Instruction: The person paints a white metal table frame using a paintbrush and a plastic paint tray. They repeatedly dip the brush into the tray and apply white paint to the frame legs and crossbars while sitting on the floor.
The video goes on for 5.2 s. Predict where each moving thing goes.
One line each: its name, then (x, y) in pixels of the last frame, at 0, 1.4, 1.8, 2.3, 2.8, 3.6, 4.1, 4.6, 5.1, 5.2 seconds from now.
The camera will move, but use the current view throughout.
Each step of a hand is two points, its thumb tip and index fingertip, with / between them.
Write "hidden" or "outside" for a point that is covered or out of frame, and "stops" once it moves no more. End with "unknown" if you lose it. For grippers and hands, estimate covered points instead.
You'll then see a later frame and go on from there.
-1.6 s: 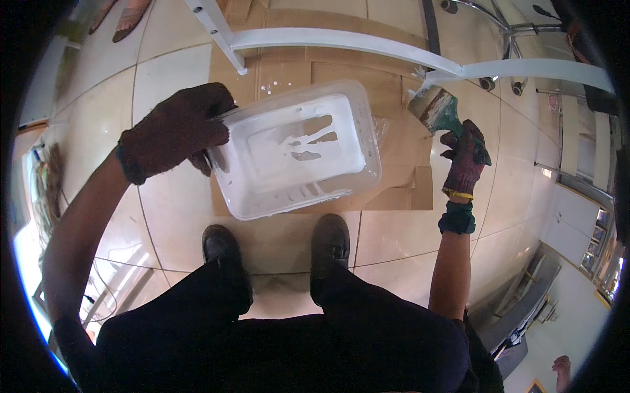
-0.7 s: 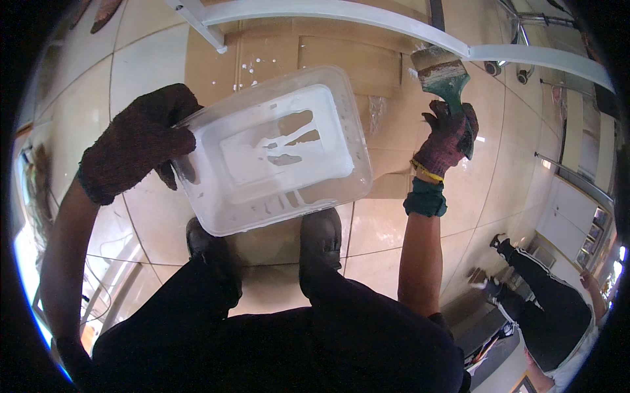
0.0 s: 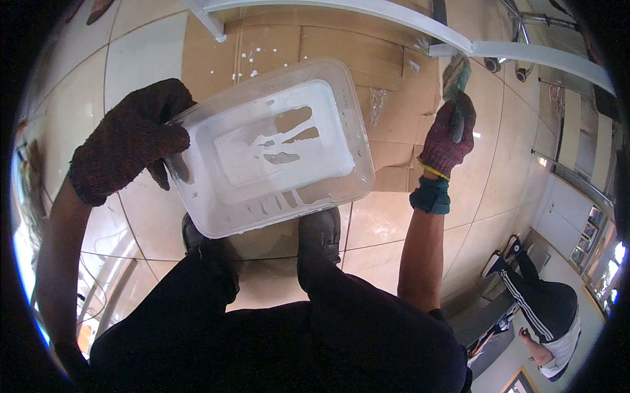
clear plastic paint tray: (271, 148) (268, 157) (268, 156) (267, 156) (266, 159) (268, 159) (267, 156) (264, 159) (266, 164) (268, 163)
green-handled paintbrush: (456, 84) (432, 66) (433, 61) (444, 65) (445, 64) (429, 56) (425, 52) stops
left hand: (187, 138)/(187, 120) (181, 147)/(183, 110) (186, 146)/(186, 130) (183, 146)/(184, 129) (177, 151)/(180, 129) (180, 151)/(183, 124) (184, 151)/(184, 116) (185, 154)/(187, 137) stops
right hand: (449, 104)/(462, 95) (420, 85)/(431, 72) (419, 77)/(430, 65) (424, 82)/(435, 70) (424, 83)/(434, 68) (423, 67)/(435, 57) (419, 67)/(427, 56) (414, 65)/(423, 50) (415, 58)/(427, 49) (419, 55)/(429, 47)

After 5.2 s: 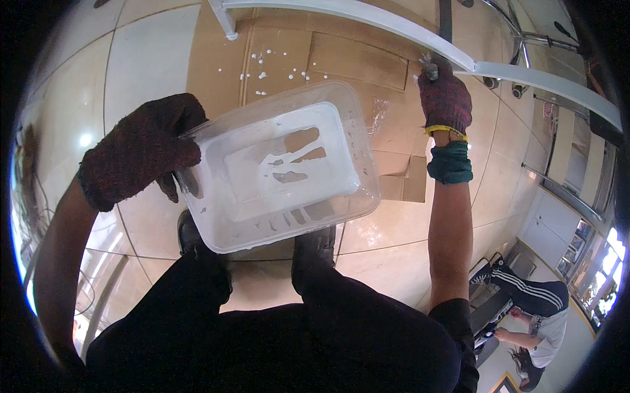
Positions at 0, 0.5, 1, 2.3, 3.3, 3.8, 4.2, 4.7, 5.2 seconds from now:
clear plastic paint tray: (278, 167) (275, 163) (277, 160) (286, 181) stops
green-handled paintbrush: (429, 66) (422, 71) (422, 68) (448, 92) (449, 98) (444, 89) stops
left hand: (194, 154)/(194, 134) (190, 152)/(191, 137) (192, 149)/(192, 133) (199, 159)/(199, 131) (195, 167)/(193, 141) (197, 163)/(194, 140) (196, 160)/(194, 133) (193, 161)/(192, 137) (199, 166)/(197, 143)
right hand: (424, 69)/(433, 62) (411, 79)/(419, 67) (410, 76)/(422, 64) (439, 105)/(455, 100) (443, 127)/(454, 116) (436, 101)/(448, 97) stops

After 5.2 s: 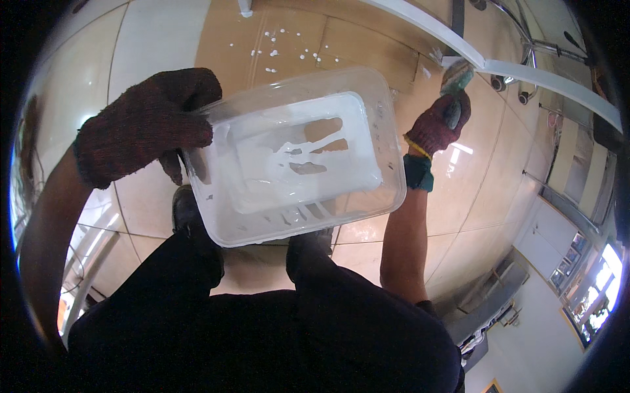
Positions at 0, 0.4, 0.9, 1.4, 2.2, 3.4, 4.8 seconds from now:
clear plastic paint tray: (296, 156) (295, 159) (302, 160) (368, 183) (354, 178) (292, 109) (356, 122)
green-handled paintbrush: (456, 84) (455, 79) (452, 107) (477, 144) (478, 171) (557, 271) (564, 190)
left hand: (207, 135)/(206, 113) (207, 137)/(212, 114) (213, 144)/(221, 122) (291, 178)/(289, 140) (278, 168)/(272, 130) (238, 112)/(237, 99) (286, 105)/(293, 93)
right hand: (449, 95)/(461, 93) (448, 92)/(460, 89) (454, 131)/(459, 124) (484, 166)/(490, 157) (494, 222)/(485, 197) (575, 314)/(585, 256) (605, 217)/(603, 180)

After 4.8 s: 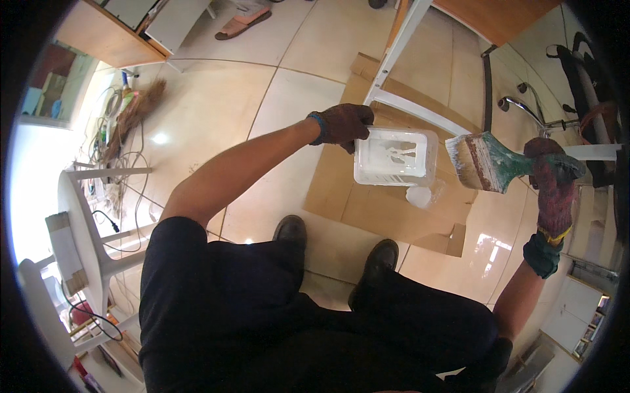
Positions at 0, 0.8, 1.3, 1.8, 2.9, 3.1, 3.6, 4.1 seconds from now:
clear plastic paint tray: (396, 157) (382, 138) (391, 151) (431, 148) (404, 142) (390, 146) (359, 168) (353, 174)
green-handled paintbrush: (507, 164) (522, 175) (499, 219) (491, 225) (483, 197) (474, 201) (466, 213) (475, 222)
left hand: (363, 143)/(367, 139) (343, 128)/(351, 121) (351, 139)/(358, 133) (400, 126)/(403, 122) (375, 134)/(373, 125) (360, 139)/(358, 131) (330, 155)/(336, 147) (327, 159)/(335, 151)
right hand: (541, 162)/(538, 149) (551, 169)/(547, 161) (515, 212)/(513, 207) (502, 232)/(502, 225) (505, 208)/(498, 201) (496, 221)/(490, 210) (486, 247)/(477, 229) (489, 258)/(482, 240)

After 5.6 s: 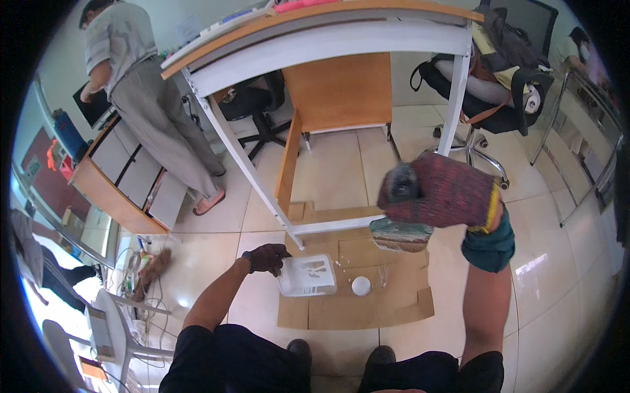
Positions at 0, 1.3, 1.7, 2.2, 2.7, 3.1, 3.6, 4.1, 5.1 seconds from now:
clear plastic paint tray: (306, 275) (331, 266) (337, 266) (327, 270) (305, 236) (310, 216) (315, 208) (321, 209) (317, 204)
green-handled paintbrush: (402, 218) (394, 237) (377, 234) (326, 153) (340, 201) (330, 210) (331, 207) (335, 207) (366, 204)
left hand: (281, 264)/(287, 259) (301, 254)/(309, 249) (310, 254)/(312, 248) (298, 261)/(303, 253) (273, 230)/(274, 228) (283, 221)/(281, 218) (294, 216)/(290, 213) (302, 218)/(299, 215) (294, 214)/(290, 211)
right hand: (396, 211)/(397, 197) (386, 225)/(388, 214) (371, 221)/(368, 201) (356, 141)/(354, 129) (338, 162)/(340, 156) (332, 187)/(327, 175) (330, 172)/(344, 185) (332, 171)/(350, 186) (375, 168)/(378, 177)

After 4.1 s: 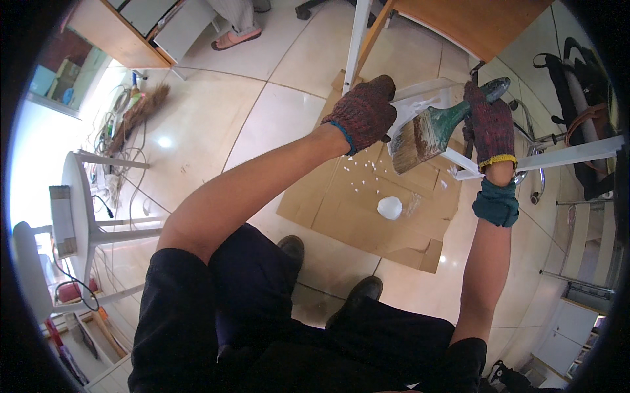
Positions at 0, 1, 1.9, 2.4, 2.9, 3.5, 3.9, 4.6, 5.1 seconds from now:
clear plastic paint tray: (418, 112) (412, 102) (405, 100) (394, 105) (372, 101) (353, 94) (382, 87) (362, 85) (386, 100)
green-handled paintbrush: (443, 124) (471, 142) (445, 157) (444, 146) (457, 140) (480, 132) (545, 150) (476, 124) (475, 127)
left hand: (389, 108)/(384, 100) (378, 96)/(370, 88) (373, 125)/(366, 101) (364, 131)/(352, 112) (343, 127)/(333, 107) (322, 117)/(312, 93) (338, 101)/(343, 83) (317, 97)/(318, 80) (345, 117)/(346, 94)
right hand: (470, 85)/(471, 114) (507, 119)/(498, 126) (453, 150)/(457, 132) (456, 142)/(460, 132) (459, 127)/(462, 119) (500, 114)/(496, 95) (601, 152)/(582, 138) (536, 115)/(519, 100) (514, 123)/(504, 117)

